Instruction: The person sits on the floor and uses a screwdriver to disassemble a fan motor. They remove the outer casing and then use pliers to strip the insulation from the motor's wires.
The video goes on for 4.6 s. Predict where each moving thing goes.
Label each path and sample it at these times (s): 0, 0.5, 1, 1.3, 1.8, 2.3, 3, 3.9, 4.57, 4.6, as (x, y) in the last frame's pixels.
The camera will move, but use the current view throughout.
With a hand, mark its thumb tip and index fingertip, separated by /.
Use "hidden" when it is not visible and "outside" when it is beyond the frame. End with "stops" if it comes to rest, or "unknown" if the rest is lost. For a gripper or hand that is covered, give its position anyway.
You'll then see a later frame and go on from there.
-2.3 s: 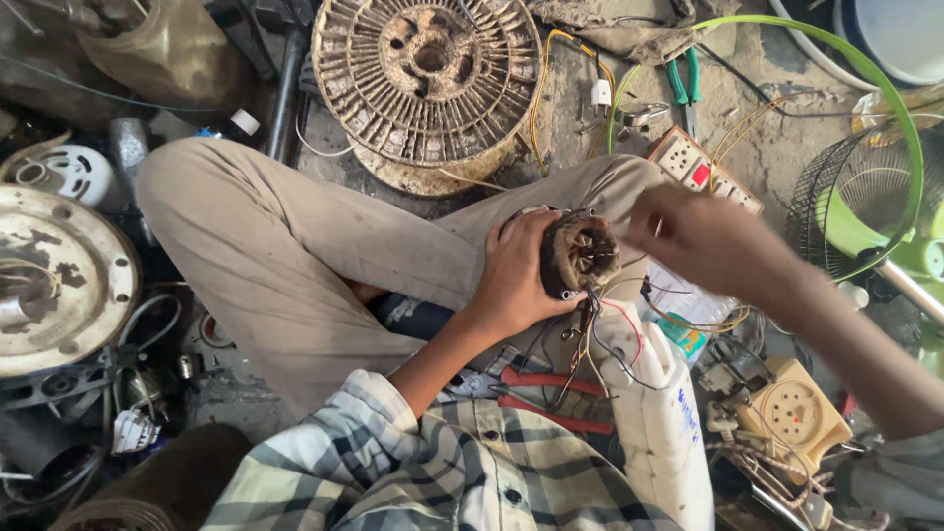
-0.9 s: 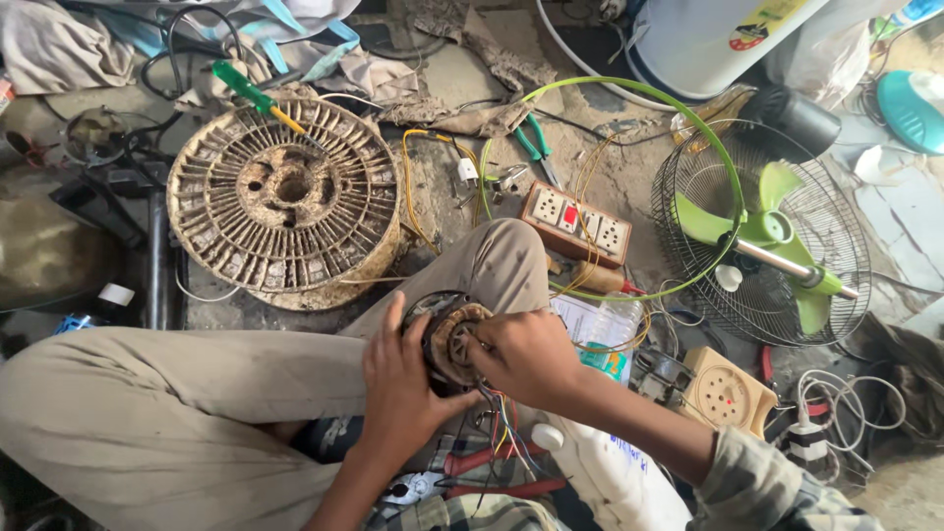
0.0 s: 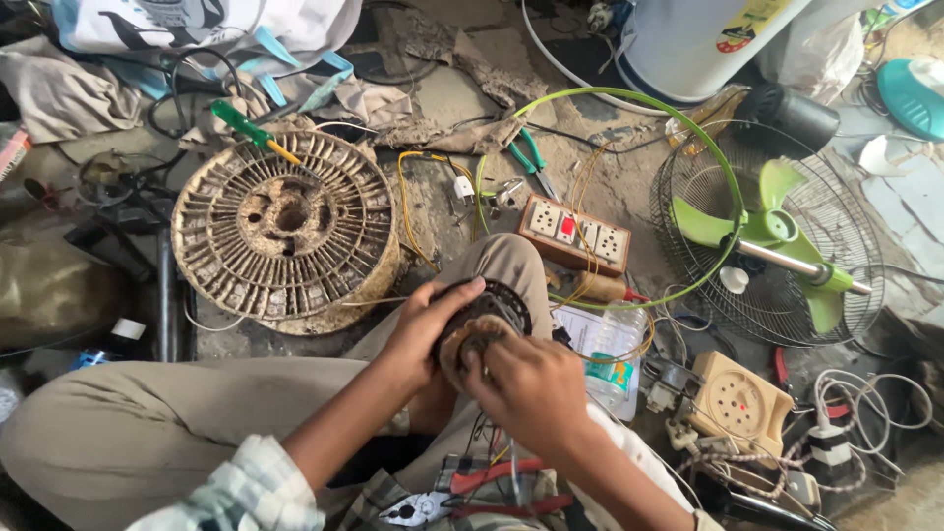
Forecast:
black fan motor: (481, 327) (537, 288) (505, 309) (491, 317) (498, 320) (484, 331) (468, 330) (465, 322) (458, 341) (461, 340)
red-handled pliers: (460, 497) (460, 497) (460, 497) (440, 495) (446, 496) (619, 353) (606, 279) (576, 294) (647, 308) (591, 316)
white fan stand column: (637, 465) (632, 453) (632, 454) (626, 476) (628, 483) (608, 487) (608, 485) (614, 483) (594, 487) (596, 491)
left hand: (475, 278)/(470, 287) (531, 232)/(531, 239) (527, 274)/(502, 246) (515, 279)/(486, 254) (514, 274)/(488, 258) (495, 290)/(477, 266) (466, 268)/(456, 268) (457, 376)/(470, 297) (458, 397)/(467, 314) (458, 397)/(467, 314)
right hand: (470, 357)/(498, 372) (476, 329)/(493, 337) (443, 376)/(452, 373) (467, 498)/(454, 439) (481, 521)/(472, 461) (599, 407)/(584, 379) (587, 309)/(595, 290) (571, 343)/(590, 313) (600, 318)/(613, 305) (591, 333)/(604, 318)

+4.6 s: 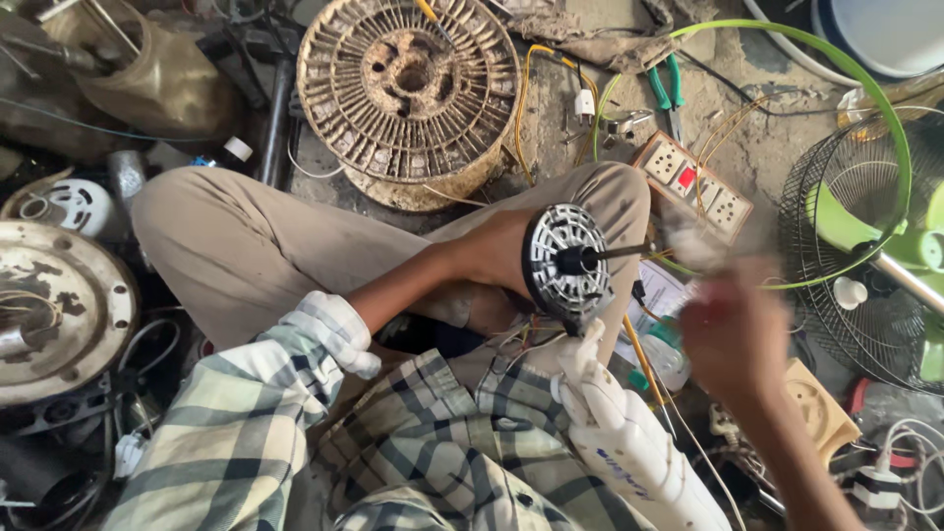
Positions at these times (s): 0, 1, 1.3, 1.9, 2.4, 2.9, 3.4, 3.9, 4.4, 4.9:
black fan motor: (562, 263) (558, 258) (558, 259) (583, 257) (579, 263) (578, 267) (568, 271) (551, 275) stops
red-handled pliers: (711, 283) (659, 288) (651, 289) (657, 293) (848, 322) (662, 329) (673, 328) (645, 330) (642, 326) (638, 321)
white fan stand column: (634, 454) (622, 440) (608, 440) (643, 453) (627, 464) (619, 457) (628, 453) (613, 436) (600, 435) (583, 435)
left hand: (541, 315)/(576, 239) (547, 307)/(581, 228) (553, 308)/(586, 229) (559, 312)/(593, 232) (559, 310)/(595, 229) (560, 311)/(598, 225) (542, 317)/(581, 219) (516, 325)/(567, 215) (512, 323)/(545, 209) (531, 282)/(558, 253)
right hand: (707, 299)/(730, 288) (672, 332)/(696, 309) (667, 336)/(694, 312) (652, 331)/(682, 303) (713, 307)/(741, 309) (638, 363)/(659, 332) (660, 356)/(663, 339) (630, 350)/(651, 342) (536, 348)/(617, 224) (510, 346)/(613, 226)

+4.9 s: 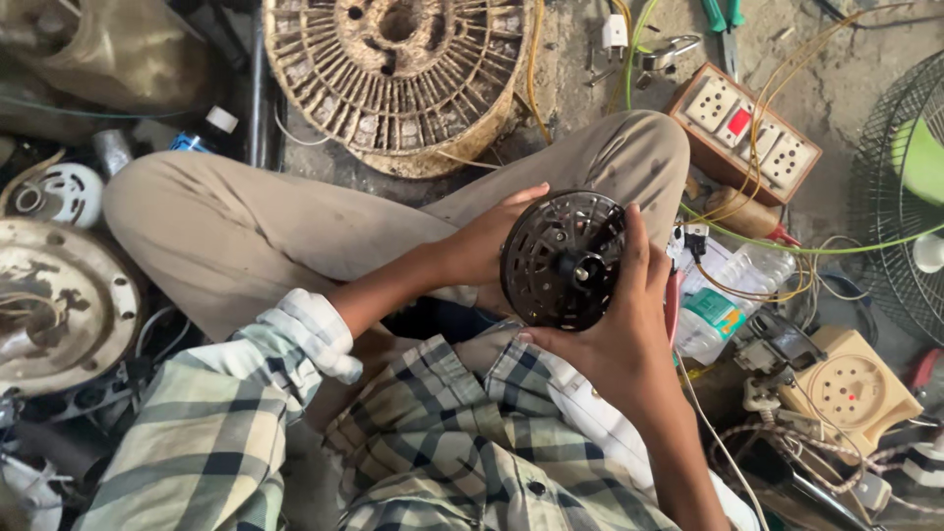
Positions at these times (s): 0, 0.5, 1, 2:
black fan motor: (566, 261) (586, 252) (569, 247) (587, 254)
white fan stand column: (608, 431) (613, 430) (605, 430) (653, 442)
left hand: (553, 265)/(583, 232) (560, 251)/(587, 214) (549, 288)/(558, 195) (518, 325)/(611, 175)
right hand: (528, 343)/(647, 211) (546, 323)/(675, 200) (544, 313)/(654, 193) (668, 326)/(648, 300)

